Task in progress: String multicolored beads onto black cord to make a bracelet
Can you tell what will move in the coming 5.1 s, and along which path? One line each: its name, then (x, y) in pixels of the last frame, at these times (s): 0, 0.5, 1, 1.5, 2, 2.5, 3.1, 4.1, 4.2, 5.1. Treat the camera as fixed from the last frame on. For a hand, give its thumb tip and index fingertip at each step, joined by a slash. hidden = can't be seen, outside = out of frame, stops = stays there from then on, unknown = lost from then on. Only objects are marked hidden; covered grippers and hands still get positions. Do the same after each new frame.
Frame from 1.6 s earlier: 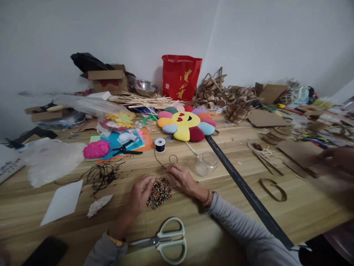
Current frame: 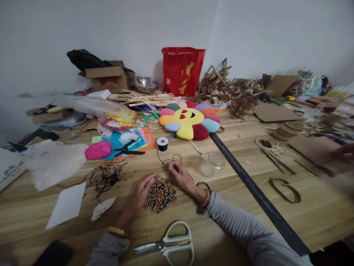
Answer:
small colored bead: hidden hidden hidden hidden hidden hidden (158, 174) (161, 183) stops
left hand: (155, 178)/(159, 175) (160, 177)/(163, 179) (162, 179)/(164, 181) (163, 179)/(165, 180) (171, 181)/(173, 184) (172, 181)/(172, 184) (160, 175)/(158, 175) (160, 188)/(159, 183) stops
right hand: (170, 168)/(171, 170) (169, 169)/(170, 171) (169, 169)/(171, 171) (170, 169)/(171, 171) (171, 167)/(172, 170) (171, 167)/(172, 170) (170, 170)/(171, 172) (164, 185)/(163, 187) (164, 185)/(163, 188) (163, 187)/(160, 189)

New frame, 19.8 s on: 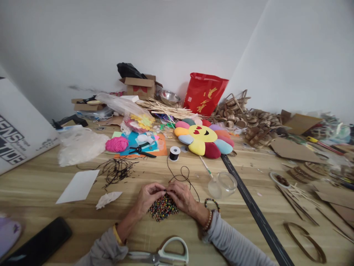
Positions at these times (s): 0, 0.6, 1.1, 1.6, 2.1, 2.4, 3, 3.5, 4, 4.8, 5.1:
left hand: (166, 194)/(164, 191) (165, 190)/(164, 191) (166, 190)/(165, 192) (163, 188)/(163, 190) (162, 187)/(162, 189) (163, 190)/(164, 192) (164, 190)/(165, 192) (160, 185)/(161, 183) (162, 184)/(164, 186) (164, 185)/(165, 191) (164, 186)/(166, 192)
right hand: (169, 193)/(166, 194) (168, 194)/(167, 188) (169, 191)/(166, 191) (175, 184)/(172, 184) (172, 187)/(171, 179) (169, 193)/(167, 189) (169, 191)/(166, 192) (172, 188)/(169, 190) (173, 185)/(171, 188) stops

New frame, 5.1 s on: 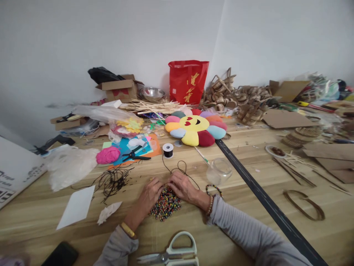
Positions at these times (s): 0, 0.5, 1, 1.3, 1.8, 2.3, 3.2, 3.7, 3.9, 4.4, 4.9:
left hand: (162, 186)/(165, 191) (163, 186)/(165, 188) (161, 191)/(162, 192) (163, 195)/(166, 197) (161, 192)/(162, 194) (152, 184)/(152, 185) (136, 178)/(138, 177) (167, 182)/(168, 184) (151, 178)/(153, 180) (122, 181)/(124, 183) (127, 176)/(128, 177)
right hand: (169, 184)/(169, 186) (169, 184)/(169, 186) (170, 183)/(169, 186) (170, 184)/(169, 186) (170, 185)/(169, 187) (171, 182)/(170, 185) (175, 174)/(175, 177) stops

